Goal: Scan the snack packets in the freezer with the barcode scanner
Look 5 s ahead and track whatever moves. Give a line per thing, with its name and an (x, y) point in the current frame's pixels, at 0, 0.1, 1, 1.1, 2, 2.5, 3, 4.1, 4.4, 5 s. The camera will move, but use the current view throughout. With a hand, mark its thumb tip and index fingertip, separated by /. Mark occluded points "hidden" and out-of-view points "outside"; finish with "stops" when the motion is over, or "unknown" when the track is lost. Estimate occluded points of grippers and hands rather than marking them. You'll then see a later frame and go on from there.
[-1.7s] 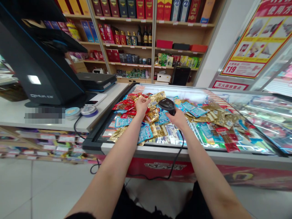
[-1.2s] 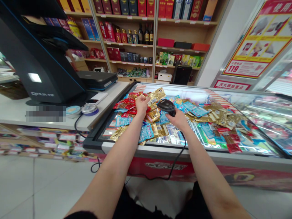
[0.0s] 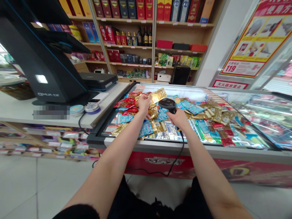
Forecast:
black handheld barcode scanner: (169, 106) (170, 106) (208, 107) (207, 107) (169, 106) (170, 106) (170, 106) (168, 108) (174, 108) (217, 106)
gold foil snack packet: (158, 96) (160, 95) (191, 112) (195, 113) hidden hidden hidden hidden hidden hidden
red snack packet: hidden hidden hidden hidden (144, 109) (142, 96) (141, 98) (147, 94) (152, 96) (189, 97)
right hand: (167, 112)/(168, 113) (168, 112)/(169, 114) (201, 111)/(204, 113) (200, 112)/(204, 114) (165, 111)/(168, 112) (166, 112)/(169, 113) (166, 113)/(168, 114) (166, 116)/(167, 113) (171, 114)/(173, 115) (208, 109)/(212, 111)

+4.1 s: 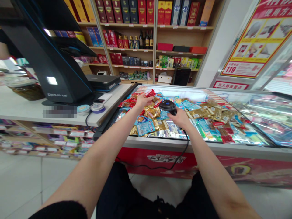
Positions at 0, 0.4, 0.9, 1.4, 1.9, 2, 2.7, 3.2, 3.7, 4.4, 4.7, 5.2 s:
black handheld barcode scanner: (169, 107) (175, 107) (216, 104) (210, 106) (181, 105) (178, 105) (175, 107) (175, 107) (173, 107) (171, 105) (173, 105) (199, 104)
red snack packet: (150, 94) (154, 95) (189, 97) (196, 105) (203, 113) stops
gold foil snack packet: hidden hidden hidden hidden hidden (155, 105) (154, 103) (155, 105) (154, 103) (155, 102) (157, 102) (176, 101)
left hand: (156, 97)/(152, 95) (159, 99)/(156, 97) (193, 100)/(190, 97) (181, 106)/(181, 101) (157, 108)/(153, 107) (156, 109)/(153, 109) (148, 106)/(152, 106) (156, 111)/(149, 103) (149, 106)/(150, 103) (153, 105)/(152, 103) (154, 105)/(155, 103) (173, 103)/(171, 101)
right hand: (168, 114)/(169, 112) (173, 112)/(174, 113) (208, 108)/(212, 110) (203, 110)/(206, 112) (176, 109)/(179, 112) (173, 110)/(176, 112) (170, 111)/(173, 113) (170, 111)/(173, 113) (169, 112)/(172, 113) (168, 112)/(171, 113) (170, 112)/(173, 114) (192, 109)/(195, 110)

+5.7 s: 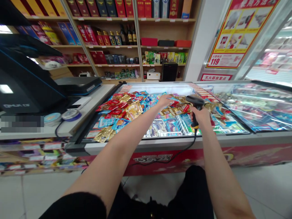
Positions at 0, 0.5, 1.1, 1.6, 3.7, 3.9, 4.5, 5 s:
black handheld barcode scanner: (196, 103) (175, 102) (150, 107) (151, 106) (198, 101) (201, 103) (178, 103) (155, 106)
gold foil snack packet: hidden hidden (138, 111) (128, 103) (177, 95) (185, 102) hidden hidden
left hand: (174, 102)/(173, 98) (140, 102)/(141, 101) (141, 118)/(136, 116) (126, 103)/(124, 103) (180, 97)/(176, 92) (181, 101)/(176, 94) (156, 104)/(157, 100) (144, 118)/(138, 113)
right hand: (189, 107)/(193, 108) (169, 107)/(173, 108) (145, 113)/(149, 113) (146, 113)/(151, 112) (190, 106)/(194, 107) (193, 107)/(197, 109) (172, 108)/(175, 110) (150, 112)/(154, 113)

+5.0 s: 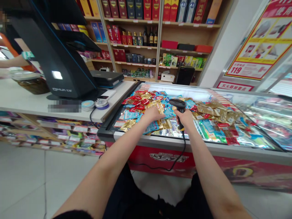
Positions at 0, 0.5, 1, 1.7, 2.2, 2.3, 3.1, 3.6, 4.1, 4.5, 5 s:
black handheld barcode scanner: (179, 105) (177, 106) (172, 106) (171, 108) (174, 108) (175, 108) (178, 108) (192, 107) (231, 108) (216, 109) (186, 106)
gold foil snack packet: (159, 108) (155, 103) (157, 97) (159, 98) (161, 98) (162, 98) (166, 97) (171, 100) hidden hidden hidden
left hand: (164, 115)/(158, 110) (152, 104)/(153, 106) (150, 102)/(152, 103) (152, 102)/(152, 105) (155, 102)/(156, 104) (155, 102)/(156, 103) (160, 101)/(160, 101) (167, 103)/(167, 102) unknown
right hand: (174, 111)/(177, 112) (172, 111)/(175, 112) (169, 113)/(172, 114) (169, 115)/(171, 116) (172, 115)/(174, 118) (173, 115)/(175, 118) (176, 116)/(178, 117) (186, 113)/(190, 114) (221, 112)/(225, 114) (209, 113)/(212, 115) (180, 111)/(184, 113)

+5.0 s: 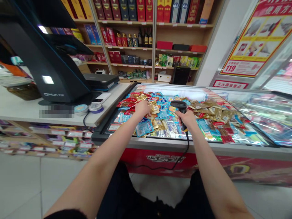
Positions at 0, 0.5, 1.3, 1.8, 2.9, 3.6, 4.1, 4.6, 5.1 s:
black handheld barcode scanner: (180, 106) (171, 108) (168, 108) (166, 109) (210, 107) (208, 108) (176, 107) (172, 106) (169, 104)
gold foil snack packet: (154, 108) (156, 104) (154, 99) (155, 99) (191, 97) hidden hidden hidden hidden
left hand: (151, 106)/(149, 106) (159, 112)/(150, 107) (150, 106)/(148, 105) (150, 105)/(147, 105) (185, 102)/(184, 101) (175, 105)/(175, 101) (158, 109)/(154, 107) unknown
right hand: (175, 112)/(179, 113) (166, 113)/(170, 114) (165, 115)/(168, 116) (164, 117)/(166, 116) (203, 111)/(206, 115) (201, 112)/(204, 115) (172, 112)/(175, 114) (167, 111)/(171, 111) (165, 109)/(169, 110)

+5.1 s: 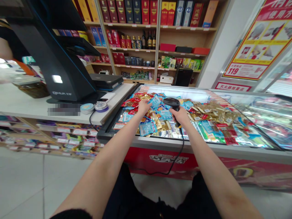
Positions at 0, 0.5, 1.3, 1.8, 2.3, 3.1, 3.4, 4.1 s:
black handheld barcode scanner: (173, 104) (173, 105) (176, 105) (180, 104) (215, 104) (216, 108) (198, 107) (178, 107)
blue snack packet: (155, 102) (158, 102) (160, 100) (162, 100) (191, 99) (206, 106) (210, 109) (210, 109)
blue snack packet: hidden hidden hidden hidden hidden hidden (166, 114) (164, 108)
left hand: (152, 105)/(151, 103) (155, 105)/(154, 104) (157, 106)/(155, 104) (159, 105)/(156, 103) (189, 102)/(185, 99) (170, 104)/(171, 102) (167, 113)/(166, 109) (164, 112)/(160, 104)
right hand: (169, 110)/(172, 110) (169, 110)/(173, 112) (171, 108)/(173, 111) (175, 107)/(178, 110) (208, 106)/(210, 110) (210, 110)/(212, 112) (193, 108)/(196, 111) (173, 110)/(177, 111)

